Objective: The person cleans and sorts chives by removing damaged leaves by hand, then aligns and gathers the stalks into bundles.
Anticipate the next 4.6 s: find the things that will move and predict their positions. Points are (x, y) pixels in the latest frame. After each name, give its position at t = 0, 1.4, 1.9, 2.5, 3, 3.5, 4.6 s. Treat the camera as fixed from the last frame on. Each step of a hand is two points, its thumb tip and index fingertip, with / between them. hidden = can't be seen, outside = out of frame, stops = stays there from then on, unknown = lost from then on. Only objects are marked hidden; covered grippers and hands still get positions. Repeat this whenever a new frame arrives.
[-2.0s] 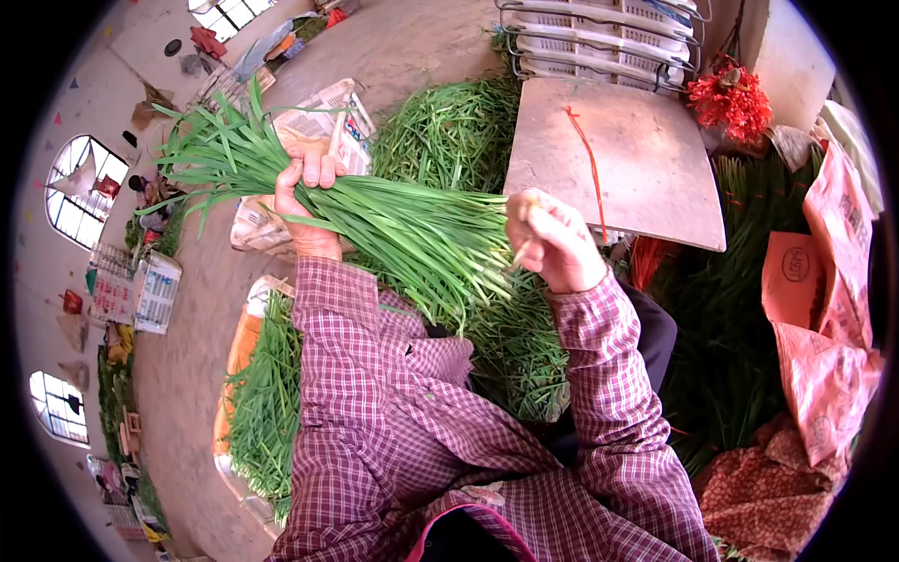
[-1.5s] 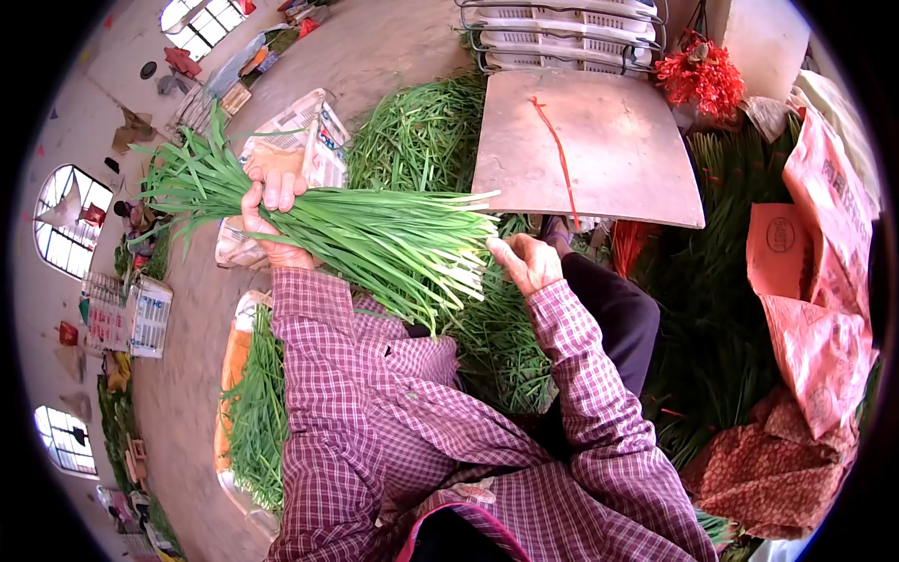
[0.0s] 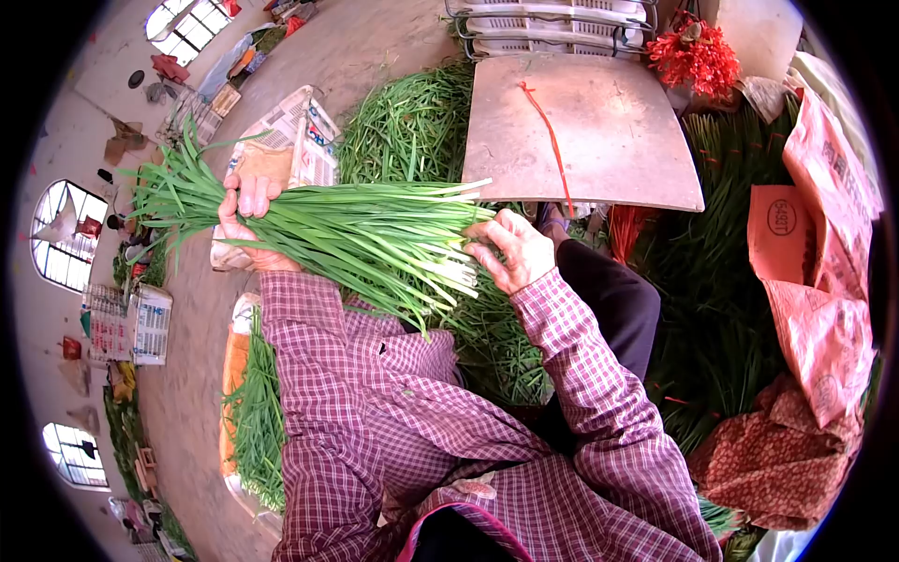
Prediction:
left hand: (229, 194)/(231, 187) (252, 183)/(251, 176) (247, 186)/(247, 181) (239, 189)/(240, 184) (244, 189)/(244, 180) (242, 193)/(241, 185) (221, 222)/(219, 209)
right hand: (477, 249)/(477, 235) (465, 244)/(461, 256) (457, 272)/(452, 267) (475, 261)/(479, 253) (456, 261)/(463, 259) (512, 208)/(498, 223) (491, 236)/(491, 227)

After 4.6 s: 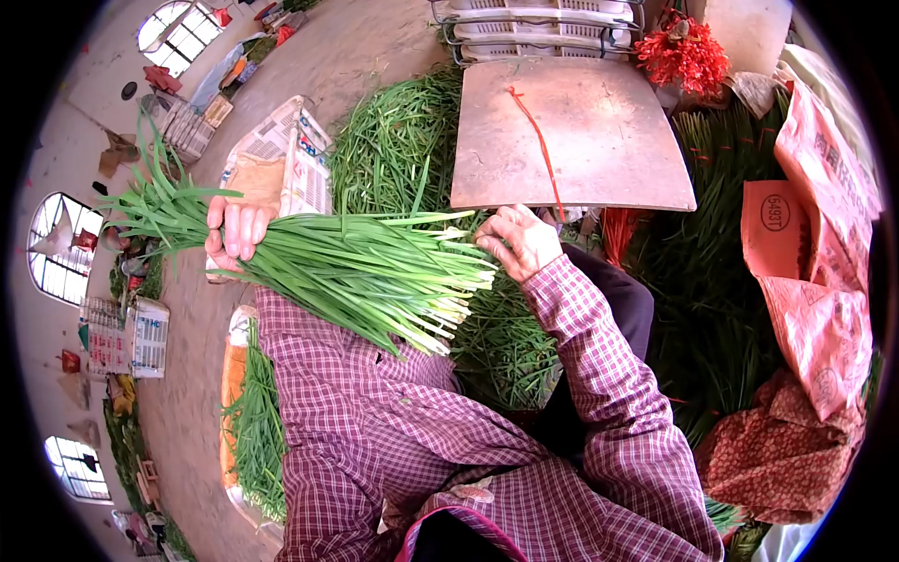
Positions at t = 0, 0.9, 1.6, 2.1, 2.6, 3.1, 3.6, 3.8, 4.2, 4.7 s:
bunch of green chives: (312, 253) (322, 250) (326, 228) (322, 228) (296, 211) (344, 186) (335, 230) (328, 233) (326, 231) (317, 232)
left hand: (213, 238)/(211, 226) (211, 226)/(210, 219) (237, 207)/(247, 212) (240, 198)/(251, 210) (275, 176)/(267, 170) (332, 162)/(338, 146) (311, 179)/(326, 168) (258, 185)/(268, 176) (239, 199)/(262, 196) (238, 198)/(257, 203)
right hand: (481, 244)/(482, 235) (517, 249)/(525, 256) (491, 231)/(482, 240) (448, 215)/(456, 206) (420, 258)/(451, 175) (370, 237)/(369, 206) (326, 240)/(347, 237) (414, 201)/(422, 182) (470, 244)/(468, 234) (429, 225)/(439, 212)

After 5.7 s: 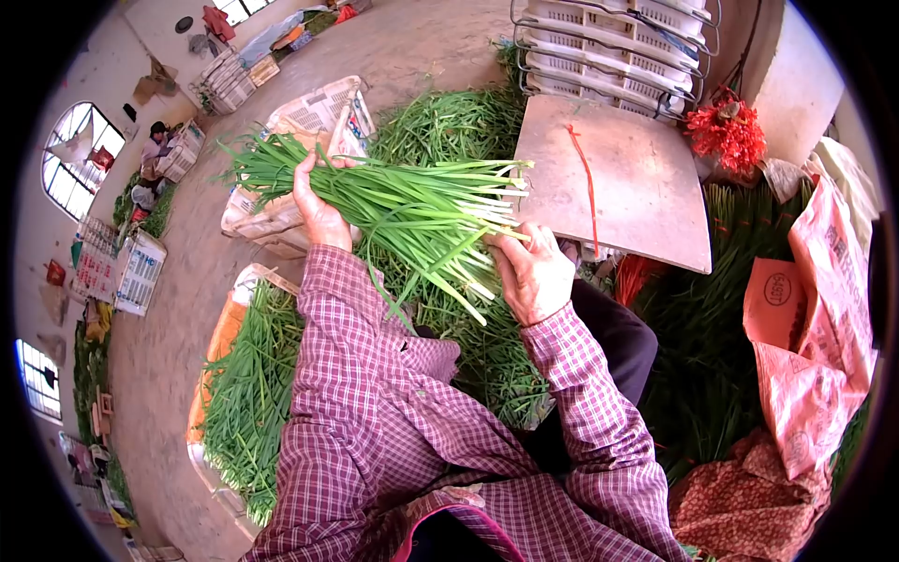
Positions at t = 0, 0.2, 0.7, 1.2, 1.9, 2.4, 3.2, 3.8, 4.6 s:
bunch of green chives: (377, 200) (375, 197) (377, 204) (373, 196) (372, 195) (369, 197) (378, 203) (368, 207) (306, 335)
left hand: (309, 155)/(328, 158) (307, 156)/(327, 157) (314, 157)/(332, 153) (303, 161)/(316, 161) (301, 162)/(314, 162) (301, 160)/(318, 159) (298, 162)/(316, 171) (294, 164)/(302, 157) (276, 319)/(281, 290)
right hand: (504, 257)/(495, 243) (496, 264)/(485, 247) (481, 269)/(480, 256) (538, 298)/(545, 298) (539, 283)/(544, 272) (524, 260)/(511, 269) (534, 214)/(554, 183) (587, 228)/(587, 214) (481, 270)/(472, 271)

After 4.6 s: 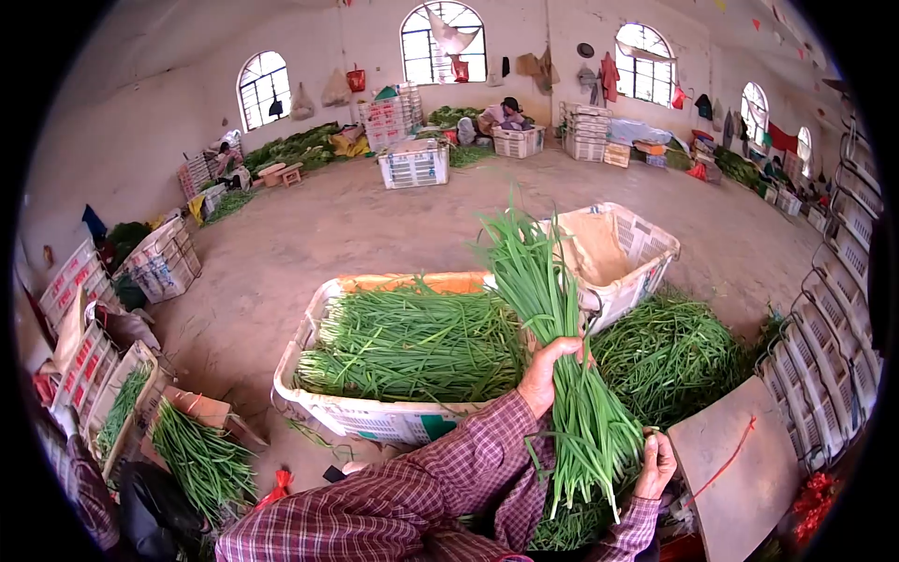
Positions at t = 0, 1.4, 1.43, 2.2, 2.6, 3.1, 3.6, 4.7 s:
bunch of green chives: (569, 365) (616, 500) (616, 503) (568, 509) (565, 518) (569, 521) (572, 513) (604, 540)
left hand: (572, 342)/(582, 333) (521, 534)/(550, 540) (520, 519)/(550, 518) (582, 345)/(612, 387) (607, 320)/(615, 328) (599, 357)/(605, 357) (630, 437)/(629, 433) (610, 349)/(616, 358)
right hand: (652, 438)/(646, 434) (645, 479)/(609, 465) (641, 482)/(610, 468) (559, 519)/(558, 498) (560, 523)/(565, 505) (565, 527)/(566, 512) (560, 520)/(564, 505) (616, 540)/(599, 520)

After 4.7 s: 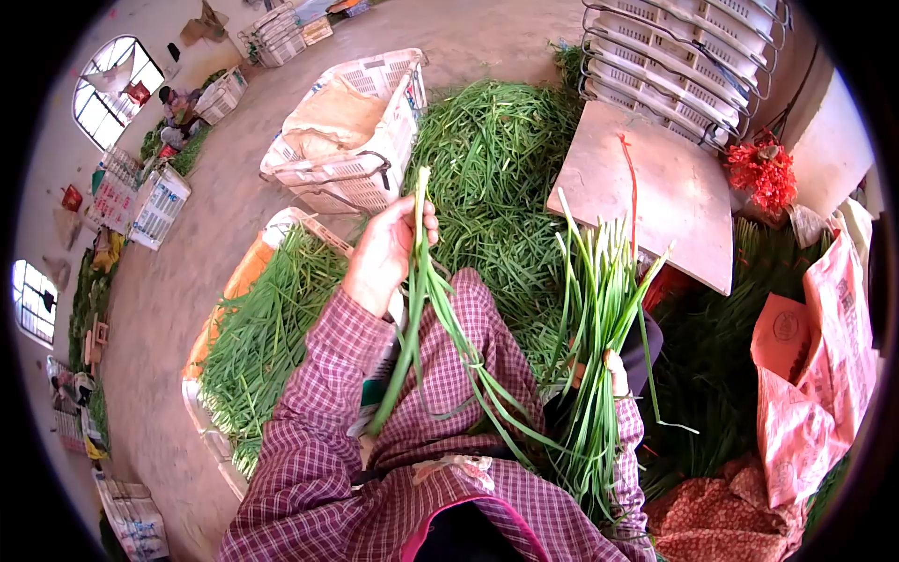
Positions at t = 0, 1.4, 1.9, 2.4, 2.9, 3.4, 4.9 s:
bunch of green chives: (596, 358) (551, 355) (543, 356) (487, 369) (481, 370) (485, 366) (498, 376)
left hand: (408, 198)/(424, 200) (467, 281)/(470, 273) (456, 267)/(457, 267) (412, 302)/(445, 274) (395, 329)/(421, 274) (427, 318)/(452, 266) (458, 316)/(474, 288)
right hand: (607, 352)/(570, 344) (554, 356)/(521, 347) (544, 365)/(520, 352) (472, 399)/(507, 329) (515, 388)/(522, 331) (491, 292)/(500, 276) (484, 301)/(484, 286)

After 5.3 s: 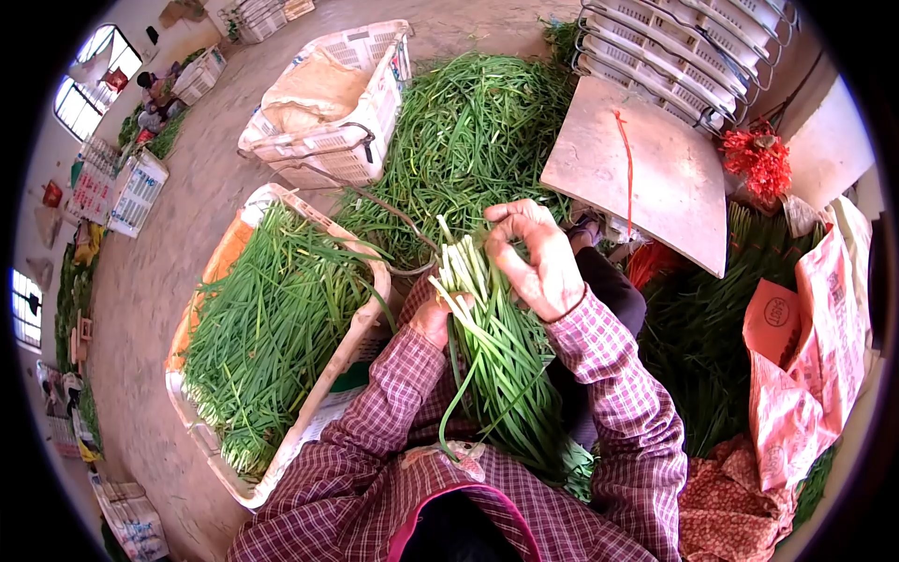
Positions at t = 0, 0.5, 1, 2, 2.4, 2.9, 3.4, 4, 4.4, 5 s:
bunch of green chives: (499, 354) (500, 348) (506, 353) (506, 350) (502, 343) (502, 344) (514, 348) (514, 339) (515, 328) (438, 362)
left hand: (465, 297)/(473, 264) (481, 289)/(492, 242) (468, 296)/(486, 270) (469, 298)/(506, 253) (462, 299)/(498, 252) (489, 295)/(495, 263) (503, 285)/(502, 259) (459, 292)/(483, 254) (466, 317)/(503, 277) (408, 292)/(451, 240)
right hand: (497, 248)/(500, 244) (539, 248)/(540, 229) (513, 280)/(509, 259) (568, 132)/(582, 135) (534, 200)/(551, 156) (487, 258)/(509, 198) (496, 264)/(523, 199) (564, 172)/(574, 123) (512, 139)/(523, 107) (554, 198)/(558, 163)

